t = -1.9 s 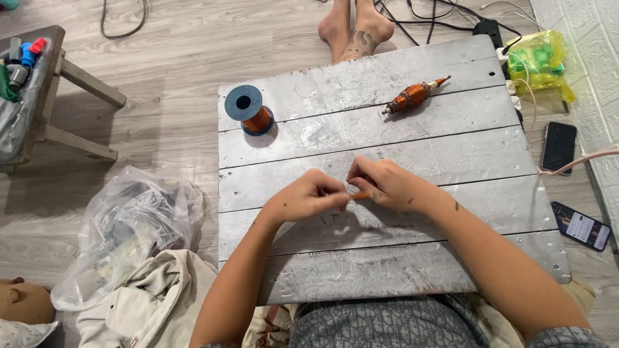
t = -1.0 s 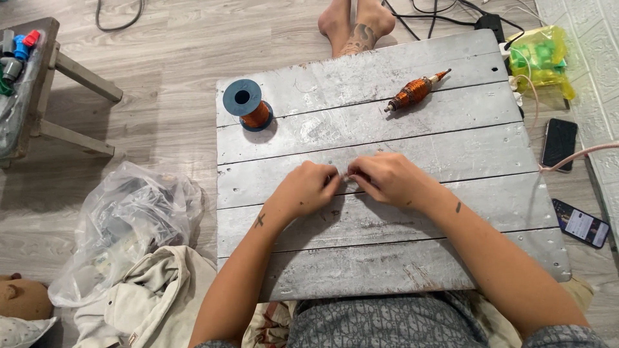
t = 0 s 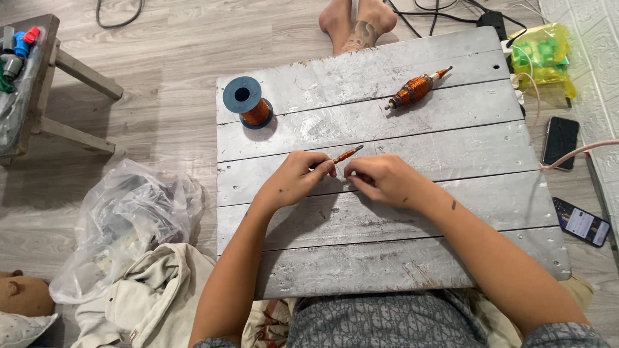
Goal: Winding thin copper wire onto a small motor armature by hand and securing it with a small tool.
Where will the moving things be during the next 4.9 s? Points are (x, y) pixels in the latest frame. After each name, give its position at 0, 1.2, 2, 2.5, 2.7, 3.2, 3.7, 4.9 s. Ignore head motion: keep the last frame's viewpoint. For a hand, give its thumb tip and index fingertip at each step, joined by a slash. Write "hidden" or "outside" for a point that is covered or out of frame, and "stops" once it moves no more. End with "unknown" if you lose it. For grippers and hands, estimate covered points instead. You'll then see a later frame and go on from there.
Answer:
thin metal tool wrapped with copper wire: (336, 160) (349, 183) (353, 185) (341, 154) (344, 153) (350, 174) (338, 153) (341, 157)
left hand: (328, 163)/(331, 177) (339, 184)/(339, 198) (344, 182)/(344, 197) (337, 161)/(335, 160) (338, 158)/(341, 163) (343, 177)/(338, 185) (330, 156)/(334, 165) (333, 155)/(334, 171)
right hand: (354, 182)/(347, 174) (353, 169)/(352, 170) (353, 166)/(353, 167) (354, 175)/(354, 173) (358, 168)/(357, 166) (355, 166)/(355, 167) (358, 172)/(355, 170) (357, 174)/(355, 172)

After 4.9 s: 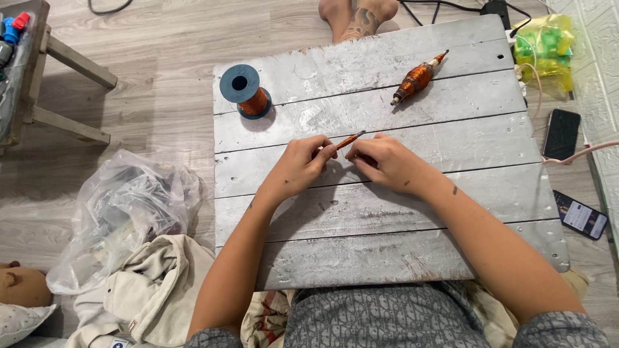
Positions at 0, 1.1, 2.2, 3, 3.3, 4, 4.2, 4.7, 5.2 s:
thin metal tool wrapped with copper wire: (339, 146) (345, 147) (349, 137) (348, 132) (345, 133) (332, 128) (330, 127) (313, 122) (184, 94)
copper-wound motor armature: (417, 80) (417, 80) (417, 80) (415, 81) (416, 84) (418, 78) (418, 79) (427, 71) (435, 96)
left hand: (332, 144)/(333, 160) (336, 153)/(339, 150) (340, 148)/(341, 146) (350, 138)/(347, 132) (345, 139)/(343, 132) (335, 133)/(334, 129) (334, 132)/(331, 128) (317, 126)/(318, 118) (193, 94)/(201, 95)
right hand: (355, 163)/(354, 161) (359, 165)/(358, 163) (364, 153)/(366, 151) (423, 101)/(399, 73) (414, 96)/(400, 74) (420, 91)/(402, 57) (420, 89)/(408, 63) (420, 85)/(420, 54) (432, 108)/(425, 80)

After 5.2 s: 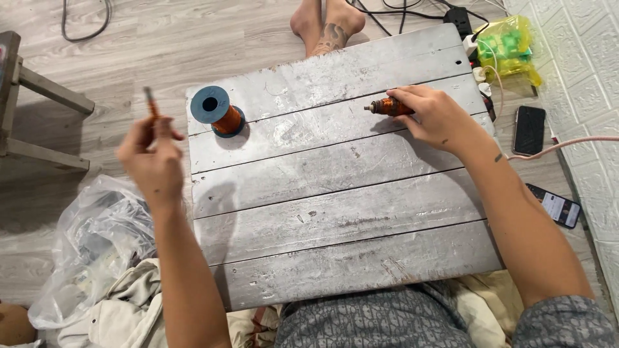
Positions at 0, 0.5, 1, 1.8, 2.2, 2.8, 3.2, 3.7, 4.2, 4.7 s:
thin metal tool wrapped with copper wire: (155, 116) (29, 191) (49, 220) (246, 141) (324, 145) (337, 173) (324, 146) (319, 142) (326, 149) (335, 169)
copper-wound motor armature: (397, 106) (412, 104) (424, 90) (436, 96) stops
left hand: (164, 115)/(172, 116) (33, 181)/(47, 183) (54, 214)/(66, 218) (242, 144)/(251, 140) (323, 148)/(324, 147) (329, 178)/(325, 172) (322, 152)/(317, 151) (315, 143)/(312, 143) (320, 153)/(316, 157) (324, 169)/(332, 169)
right hand: (399, 117)/(390, 91) (415, 116)/(411, 88) (422, 103)/(434, 78) (385, 92)/(388, 48) (338, 151)/(338, 145) (347, 152)/(349, 150) (339, 168)/(343, 164) (337, 159)/(336, 155) (331, 156)/(333, 154) (341, 153)/(338, 149)

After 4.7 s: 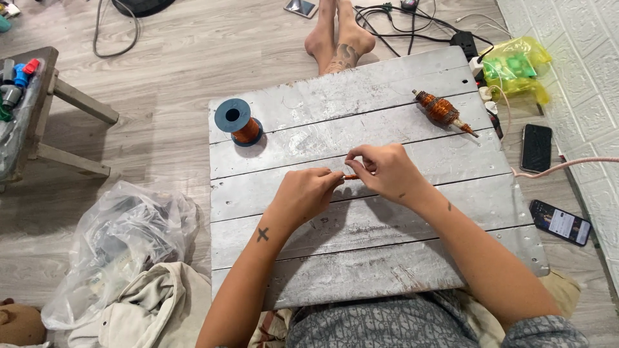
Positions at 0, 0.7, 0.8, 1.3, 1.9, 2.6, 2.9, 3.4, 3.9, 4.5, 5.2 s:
thin metal tool wrapped with copper wire: (346, 178) (321, 147) (324, 151) (353, 197) (335, 157) (321, 150) (323, 154) (323, 153) (321, 153) (321, 156) (353, 200)
left hand: (336, 178)/(343, 179) (317, 153)/(318, 164) (323, 156)/(322, 171) (350, 202)/(340, 207) (329, 162)/(330, 167) (319, 154)/(320, 167) (320, 158)/(321, 170) (320, 157)/(321, 167) (320, 156)/(321, 167) (319, 161)/(324, 172) (346, 202)/(350, 203)
right hand: (352, 164)/(349, 159) (344, 170)/(337, 166) (346, 168)/(340, 166) (354, 181)/(348, 182) (348, 172)/(348, 174) (340, 179)/(339, 176) (343, 178)/(340, 177) (344, 180)/(337, 176) (346, 177)/(341, 173) (349, 173)/(345, 171) (356, 170)/(355, 171)

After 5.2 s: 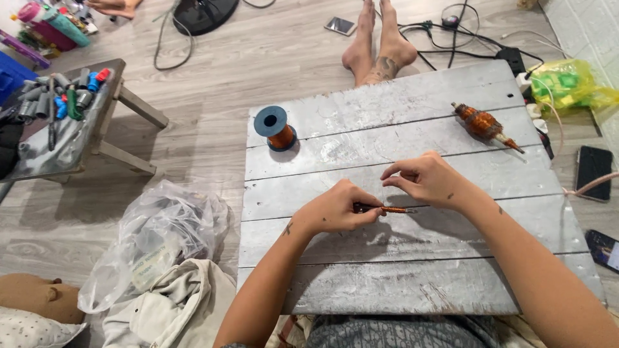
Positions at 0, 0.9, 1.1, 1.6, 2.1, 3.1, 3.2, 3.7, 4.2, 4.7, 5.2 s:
thin metal tool wrapped with copper wire: (384, 209) (359, 166) (373, 183) (364, 169) (376, 210) (354, 170) (357, 169) (360, 190) (350, 172) (352, 174) (376, 209)
left hand: (377, 210)/(380, 213) (358, 177)/(360, 178) (371, 188)/(372, 197) (361, 175)/(359, 188) (368, 208)/(370, 215) (349, 176)/(351, 190) (352, 176)/(355, 191) (353, 193)/(349, 207) (344, 175)/(348, 187) (344, 173)/(347, 191) (368, 206)/(363, 220)
right hand: (388, 179)/(388, 180) (385, 181)/(381, 178) (384, 187)/(381, 187) (381, 189)/(377, 185) (385, 179)/(382, 179) (373, 197)/(376, 194) (374, 191)/(375, 190) (373, 195)/(370, 192) (374, 194)/(377, 190) (377, 191)/(378, 188) (380, 188)/(380, 186)

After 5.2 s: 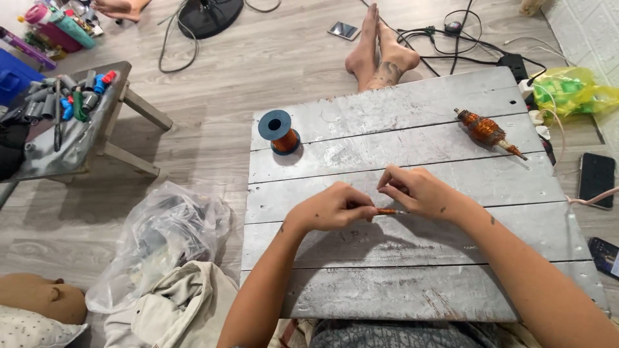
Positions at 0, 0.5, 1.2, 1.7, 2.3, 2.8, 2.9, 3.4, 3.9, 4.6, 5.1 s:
thin metal tool wrapped with copper wire: (380, 211) (366, 180) (365, 171) (371, 174) (375, 201) (365, 172) (376, 196) (365, 178) (381, 217) (359, 175) (378, 208)
left hand: (373, 208)/(367, 221) (364, 187)/(362, 191) (362, 176)/(368, 176) (369, 177)/(370, 183) (370, 202)/(370, 209) (362, 178)/(363, 193) (371, 195)/(370, 210) (361, 183)/(359, 196) (374, 217)/(373, 230) (355, 182)/(360, 185) (370, 209)/(365, 213)

